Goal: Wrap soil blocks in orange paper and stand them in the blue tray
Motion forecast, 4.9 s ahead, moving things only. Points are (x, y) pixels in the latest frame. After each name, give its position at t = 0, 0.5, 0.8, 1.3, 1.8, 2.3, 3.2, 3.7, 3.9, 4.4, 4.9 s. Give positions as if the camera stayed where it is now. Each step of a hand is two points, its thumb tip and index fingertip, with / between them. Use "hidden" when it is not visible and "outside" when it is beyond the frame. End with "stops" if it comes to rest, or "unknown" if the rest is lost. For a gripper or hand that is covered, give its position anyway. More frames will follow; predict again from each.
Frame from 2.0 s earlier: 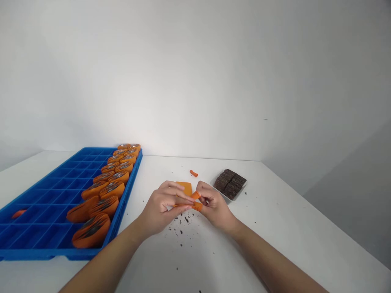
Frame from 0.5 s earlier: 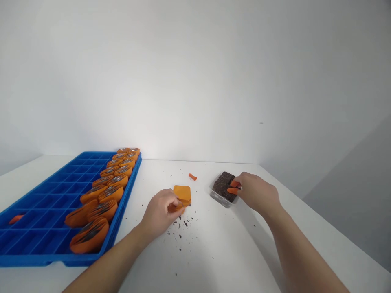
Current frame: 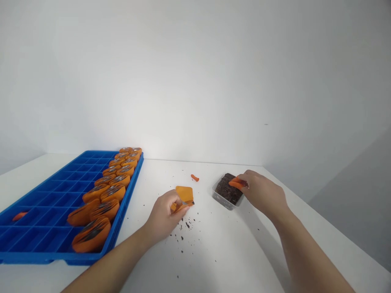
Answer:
dark soil block: (236, 183) (217, 189) (200, 195) (198, 197) (199, 194) (197, 194) (193, 199) (194, 200) (194, 198) (194, 198) (191, 203)
left hand: (186, 206)/(176, 211) (189, 206)/(173, 208) (194, 210)/(178, 208) (196, 213)/(190, 205) (193, 211)/(190, 206) (193, 213)/(189, 207) (194, 215)/(191, 205) (193, 213)/(188, 207) stops

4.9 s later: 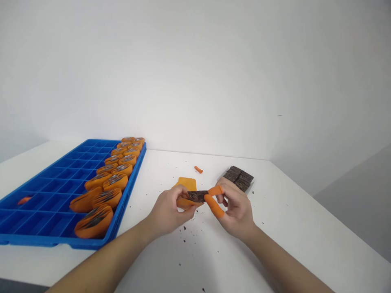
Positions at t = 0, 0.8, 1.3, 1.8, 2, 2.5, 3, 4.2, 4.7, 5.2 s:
dark soil block: (197, 196) (197, 196) (197, 197) (193, 197) (193, 197) (195, 194) (202, 186) (201, 193) stops
left hand: (199, 208)/(191, 199) (193, 206)/(191, 200) (192, 205)/(190, 200) (192, 204)/(189, 199) (193, 203)/(188, 197) (192, 201)/(185, 199) (186, 191)/(186, 201) (183, 189)/(184, 199) (183, 190)/(186, 197) (183, 192)/(188, 184)
right hand: (207, 194)/(216, 205) (205, 189)/(210, 200) (206, 192)/(215, 204) (204, 196)/(224, 212) (202, 197)/(218, 210) (205, 193)/(213, 202) (211, 183)/(212, 190) (206, 188)/(216, 199) (209, 189)/(219, 202) (210, 188)/(219, 200)

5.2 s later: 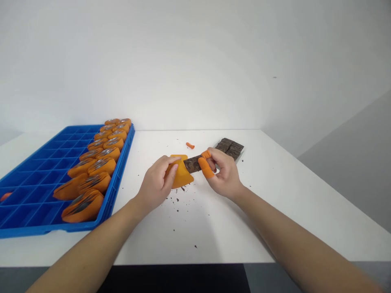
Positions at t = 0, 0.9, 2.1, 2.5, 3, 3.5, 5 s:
dark soil block: (193, 164) (194, 162) (197, 161) (197, 162) (195, 166) (194, 166) (183, 169)
left hand: (175, 165)/(179, 157) (186, 174)/(179, 166) (189, 181)/(187, 177) (187, 180)/(184, 177) (187, 176)/(179, 176) (190, 175)/(182, 175) (184, 177)/(183, 171)
right hand: (201, 158)/(211, 168) (202, 155)/(207, 165) (204, 154)/(212, 166) (205, 156)/(213, 169) (204, 157)/(214, 171) (203, 158)/(214, 172) (188, 173)/(195, 176)

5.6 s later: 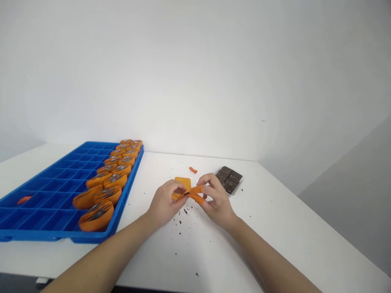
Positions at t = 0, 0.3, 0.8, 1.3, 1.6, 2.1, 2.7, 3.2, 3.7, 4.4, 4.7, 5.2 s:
orange paper wrapper: (182, 195) (180, 196) (181, 198) (180, 198) (181, 199) (180, 197) (181, 199) (186, 195) outside hidden hidden hidden
left hand: (186, 196)/(186, 193) (184, 199)/(187, 194) (186, 201)/(185, 199) (186, 201)/(182, 199) (186, 202)/(182, 199) (186, 201)/(183, 199) (186, 202)/(185, 198) (195, 202)/(187, 183) outside unknown
right hand: (192, 192)/(193, 195) (190, 196)/(190, 197) (189, 197)/(191, 196) (188, 202)/(188, 198) (187, 202)/(187, 199) (188, 200)/(189, 197) (190, 198)/(194, 200) (223, 181)/(210, 185) (209, 186)/(203, 190) unknown

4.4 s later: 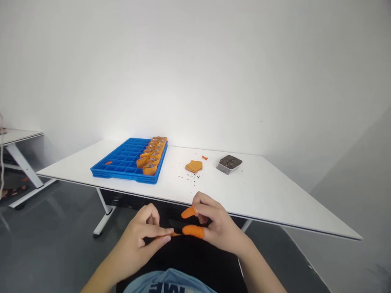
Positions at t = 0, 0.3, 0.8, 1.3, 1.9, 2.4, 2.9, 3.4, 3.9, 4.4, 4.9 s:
orange paper wrapper: (171, 234) (177, 234) (185, 242) (185, 249) (160, 204) (139, 161) stops
left hand: (167, 234)/(175, 234) (178, 232)/(184, 230) (182, 245)/(191, 245) (178, 250)/(192, 250) (156, 200)/(159, 205) (135, 158)/(136, 158) (142, 158)/(143, 160) (143, 159)/(142, 163) (145, 161)/(143, 165) (143, 162)/(142, 162) (143, 164)/(140, 163)
right hand: (183, 233)/(185, 220) (183, 249)/(186, 232) (188, 252)/(192, 247) (189, 262)/(194, 257) (189, 226)/(189, 218) (206, 209)/(205, 208) (204, 211)/(205, 213) (203, 211)/(205, 213) (203, 211)/(214, 219) (203, 212)/(216, 222) (211, 212)/(213, 212)

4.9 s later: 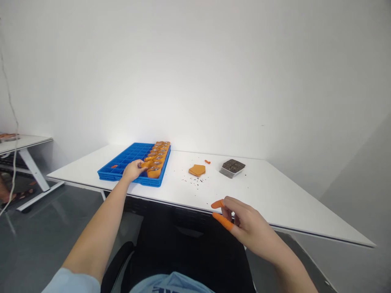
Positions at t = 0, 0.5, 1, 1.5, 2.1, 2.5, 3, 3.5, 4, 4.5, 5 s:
orange paper wrapper: (197, 169) (197, 169) (197, 169) (197, 169) (197, 169) (202, 170) (202, 169) (203, 170) (203, 173) (202, 168) (207, 167)
left hand: (147, 168)/(144, 167) (149, 165)/(144, 168) (148, 163)/(147, 160) (147, 163)/(145, 160) (172, 167)/(170, 170) (206, 176)/(201, 171) (201, 175)/(199, 179) (200, 174)/(201, 180) (204, 179)/(200, 176) (195, 173)/(197, 176) (203, 169)/(203, 167)
right hand: (214, 212)/(216, 213) (222, 211)/(221, 210) (223, 210)/(222, 209) (228, 191)/(225, 192) (243, 175)/(243, 189) (228, 152)/(222, 154) (217, 168)/(214, 168) (211, 174)/(211, 173) (211, 172)/(210, 172) (213, 170)/(215, 172) (212, 169)/(213, 165)

